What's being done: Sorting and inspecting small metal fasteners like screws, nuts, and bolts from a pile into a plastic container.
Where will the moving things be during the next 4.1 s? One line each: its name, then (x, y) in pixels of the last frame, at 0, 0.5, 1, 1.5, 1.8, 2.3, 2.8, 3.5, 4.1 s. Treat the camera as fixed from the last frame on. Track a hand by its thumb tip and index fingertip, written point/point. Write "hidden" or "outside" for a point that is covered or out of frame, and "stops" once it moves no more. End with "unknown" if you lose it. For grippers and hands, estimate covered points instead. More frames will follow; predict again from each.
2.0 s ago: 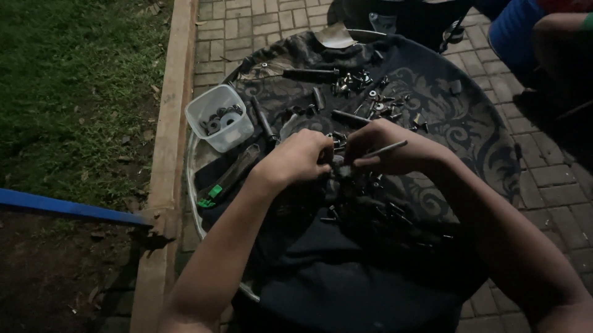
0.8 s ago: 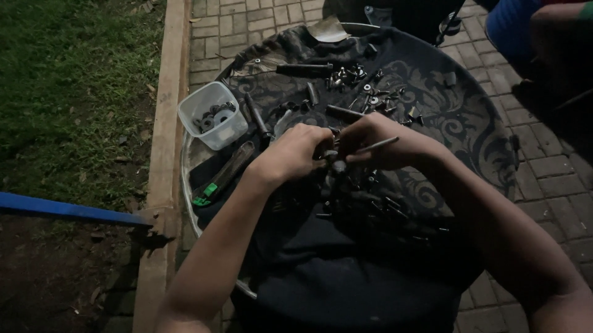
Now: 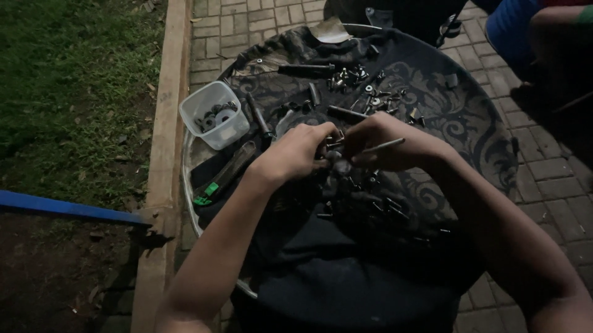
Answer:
thin metal rod: (382, 146) (380, 147) (383, 144) (381, 149) (382, 148) (379, 147) (384, 144) (399, 122) (387, 110)
left hand: (329, 164)/(336, 137) (328, 163)/(336, 136) (330, 162)/(337, 133) (327, 162)/(330, 145) (325, 165)/(325, 151) (324, 165)/(324, 151) (325, 167)/(325, 150) (321, 165)/(329, 143) (319, 153)/(324, 140)
right hand: (353, 160)/(342, 154) (354, 158)/(342, 153) (354, 162)/(343, 156) (356, 164)/(345, 159) (354, 165)/(344, 161) (353, 160)/(342, 155) (353, 161)/(345, 158) (351, 135)/(354, 133) (351, 117)/(365, 114)

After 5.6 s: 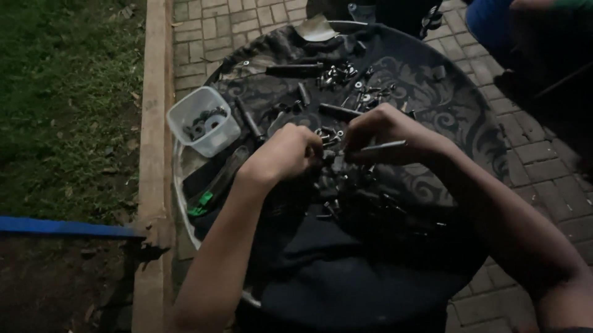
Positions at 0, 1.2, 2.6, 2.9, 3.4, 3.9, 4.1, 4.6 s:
left hand: (308, 158)/(320, 151) (313, 162)/(322, 154) (312, 161)/(320, 153) (312, 161)/(320, 153) (320, 163)/(321, 150) stops

